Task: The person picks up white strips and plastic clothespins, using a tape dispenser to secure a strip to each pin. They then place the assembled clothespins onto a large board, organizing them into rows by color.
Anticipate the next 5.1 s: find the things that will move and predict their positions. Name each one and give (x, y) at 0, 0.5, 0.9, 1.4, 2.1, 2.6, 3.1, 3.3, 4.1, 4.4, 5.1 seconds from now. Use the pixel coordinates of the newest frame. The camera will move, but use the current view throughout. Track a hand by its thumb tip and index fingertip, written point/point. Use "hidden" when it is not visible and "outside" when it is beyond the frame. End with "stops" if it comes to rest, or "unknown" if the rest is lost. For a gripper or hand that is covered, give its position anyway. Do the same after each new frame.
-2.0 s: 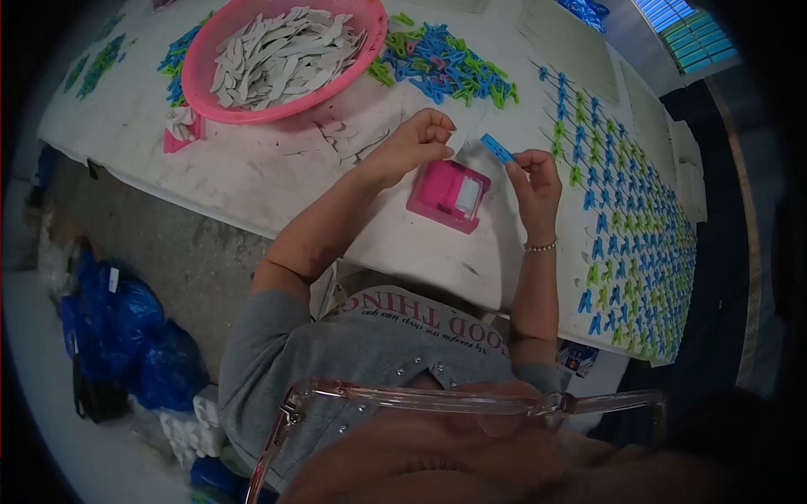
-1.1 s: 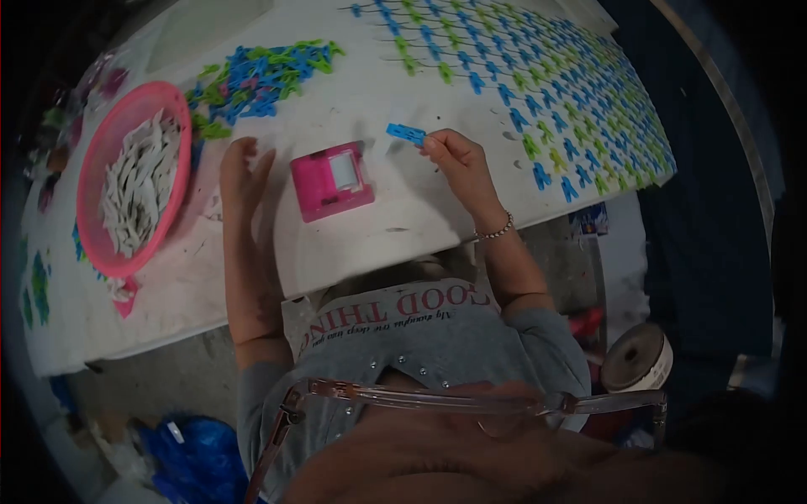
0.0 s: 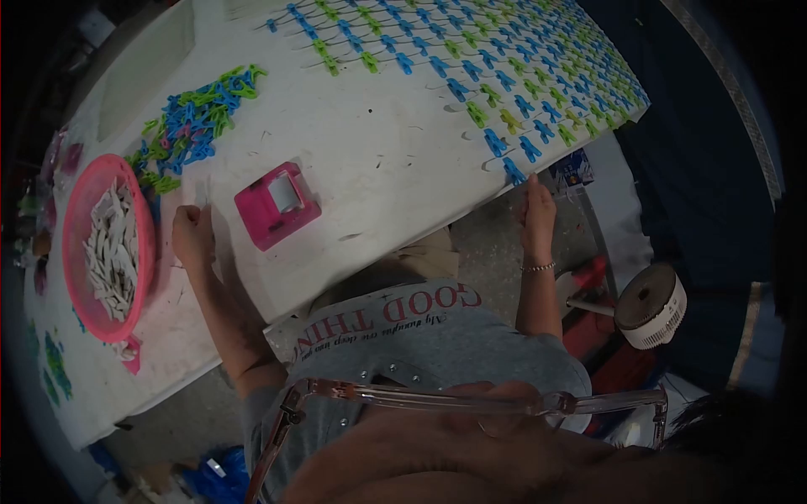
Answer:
green clothespin: hidden hidden hidden hidden hidden hidden hidden hidden (227, 128) (248, 159) (247, 172)
white strip: (202, 195) (227, 183) (256, 192) (270, 200) (271, 172) (274, 197) (294, 179) (251, 156) (212, 168) (222, 171) (239, 182)
left hand: (207, 208)/(197, 215) (217, 192)/(213, 181) (243, 201)/(237, 193) (250, 216)/(245, 212) (273, 204)/(265, 196) (253, 216)/(243, 203) (291, 196)/(284, 181) (260, 188)/(248, 176) (228, 192)/(213, 180) (234, 195)/(219, 178) (250, 197)/(233, 171)
right hand: (528, 180)/(519, 191) (331, 172)/(328, 163) (282, 190)/(274, 183) (296, 188)/(286, 184) (280, 192)/(262, 169) (298, 190)/(279, 176) (317, 165)/(289, 152) (287, 141)/(264, 123) (238, 115)/(235, 106) (272, 162)/(262, 140) (278, 173)/(271, 163)

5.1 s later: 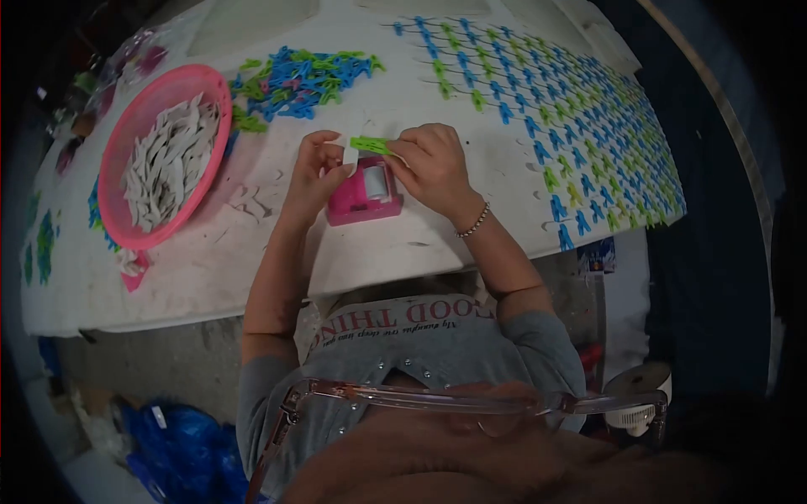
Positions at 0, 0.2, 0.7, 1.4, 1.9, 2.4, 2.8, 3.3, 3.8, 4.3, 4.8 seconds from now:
green clothespin: (371, 146) (454, 126) (511, 136) stops
white strip: (352, 152) (439, 120) (501, 129) stops
white strip: hidden hidden hidden hidden (293, 148) (352, 184) (375, 183) (378, 159) (356, 184) (393, 176) (332, 136)
left hand: (351, 171)/(344, 141) (332, 153)/(314, 120) (320, 146)/(307, 121) (274, 181)/(274, 168) (290, 138)/(287, 136) (340, 183)/(336, 176) (355, 190)/(351, 186) (374, 187)/(368, 182) (341, 190)/(337, 172) (383, 188)/(382, 172) (336, 159)/(326, 144)
right hand: (394, 161)/(394, 149) (466, 138)/(471, 134) (519, 142)/(525, 145) (502, 131)/(514, 125) (404, 158)/(404, 149) (374, 182)/(370, 176) (408, 182)/(400, 175) (382, 178)/(377, 151) (386, 187)/(376, 166) (426, 172)/(411, 149) (343, 121)/(336, 108)

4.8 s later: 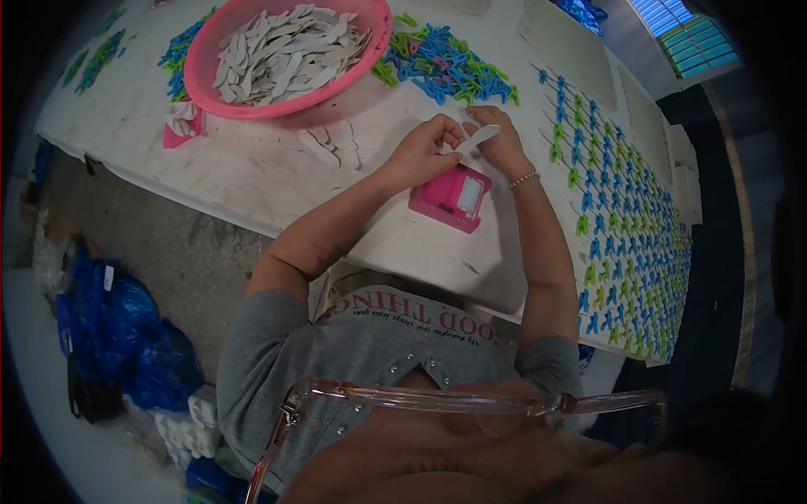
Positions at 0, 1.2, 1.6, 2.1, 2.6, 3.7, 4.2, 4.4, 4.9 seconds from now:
green clothespin: hidden (485, 167) (512, 172) (567, 196) stops
white strip: (477, 139) (476, 151) (491, 162) (557, 186) stops
white strip: hidden hidden hidden hidden (395, 161) (483, 183) (473, 193) (491, 199) (497, 185)
left hand: (459, 157)/(459, 139) (462, 173)/(467, 153) (468, 167)/(474, 134) (418, 154)/(422, 134) (380, 158)/(386, 146) (469, 171)/(472, 165) (449, 182)/(450, 176) (465, 195)/(464, 189) (470, 202)/(472, 190)
right hand: (471, 127)/(471, 112) (493, 185)/(503, 174) (518, 192)/(527, 190) (570, 204)/(572, 211) (571, 198)/(582, 204) (491, 197)/(491, 191) (487, 208)/(487, 199) (509, 213)/(511, 200) (481, 198)/(492, 176)

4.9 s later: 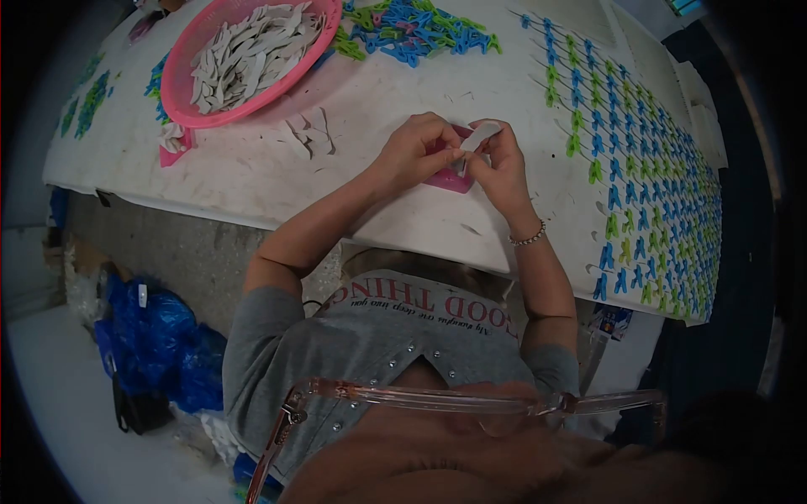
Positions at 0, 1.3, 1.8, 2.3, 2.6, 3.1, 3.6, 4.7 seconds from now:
blue clothespin: hidden hidden hidden hidden (457, 51) (468, 108) (462, 101) (555, 119)
white strip: (479, 136) (469, 152) (465, 99) (437, 83) (425, 73) (447, 94) (444, 94) (542, 108)
left hand: (453, 160)/(452, 147) (444, 153)/(450, 134) (449, 121)/(445, 97) (428, 107)/(418, 84) (422, 100)/(415, 77) (439, 120)/(436, 95) (437, 119)/(432, 93) (425, 93)/(415, 69)
right hand: (464, 153)/(472, 128) (497, 169)/(494, 145) (503, 113)/(500, 87) (434, 49)/(433, 31) (458, 59)/(462, 42) (495, 109)/(493, 103) (479, 110)/(486, 99) (557, 123)/(548, 123)

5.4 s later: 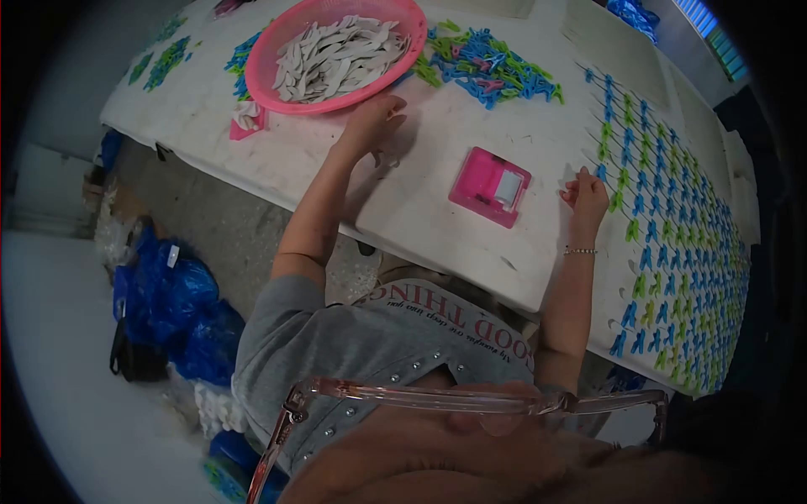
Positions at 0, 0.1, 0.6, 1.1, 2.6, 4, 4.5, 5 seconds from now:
green clothespin: hidden hidden hidden hidden hidden hidden (532, 150) (517, 164)
white strip: hidden hidden (422, 101) (507, 175) (505, 178) (504, 122) (504, 138) (508, 150)
left hand: (403, 123)/(401, 106) (393, 131)/(387, 110) (420, 108)/(416, 101) (486, 165)/(492, 158) (486, 177)/(498, 164) (488, 138)/(481, 115) (489, 156)/(493, 134) (492, 165)/(497, 143)
right hand: (584, 167)/(576, 177) (583, 168)/(576, 178) (568, 169)/(567, 170) (517, 184)/(518, 173) (513, 191)/(517, 169) (504, 89)/(513, 106) (538, 166)/(548, 163) (527, 181)/(537, 173)

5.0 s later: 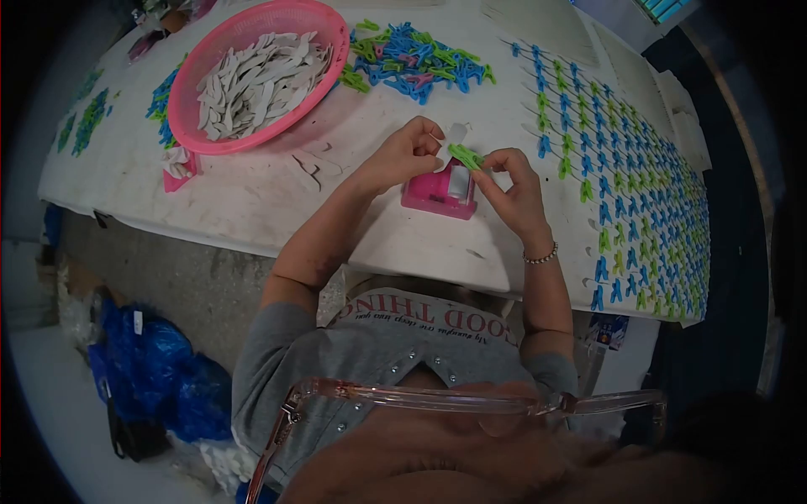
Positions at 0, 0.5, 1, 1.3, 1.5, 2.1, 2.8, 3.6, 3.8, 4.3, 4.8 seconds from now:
green clothespin: (465, 157) (553, 203) (585, 219) stops
white strip: (451, 144) (542, 199) (573, 207) stops
white strip: hidden hidden hidden hidden hidden (385, 151) (438, 161) (445, 179) (461, 182) (486, 175) (451, 176)
left hand: (440, 164)/(441, 140) (359, 149)/(368, 125) (328, 157)/(332, 145) (321, 160)/(329, 147) (318, 157)/(324, 147) (367, 113)/(368, 102) (404, 140)/(407, 130) (419, 182)/(423, 176) (433, 181)/(434, 176) (466, 189)/(462, 183) (429, 181)/(437, 167)
right hand: (479, 172)/(488, 163) (560, 216)/(550, 221) (588, 226)/(580, 224) (589, 225)/(580, 224) (577, 220)/(567, 224) (545, 216)/(550, 212) (539, 212)/(544, 205) (470, 189)/(466, 182) (485, 196)/(480, 189) (483, 182)/(491, 161) (464, 186)/(462, 164)

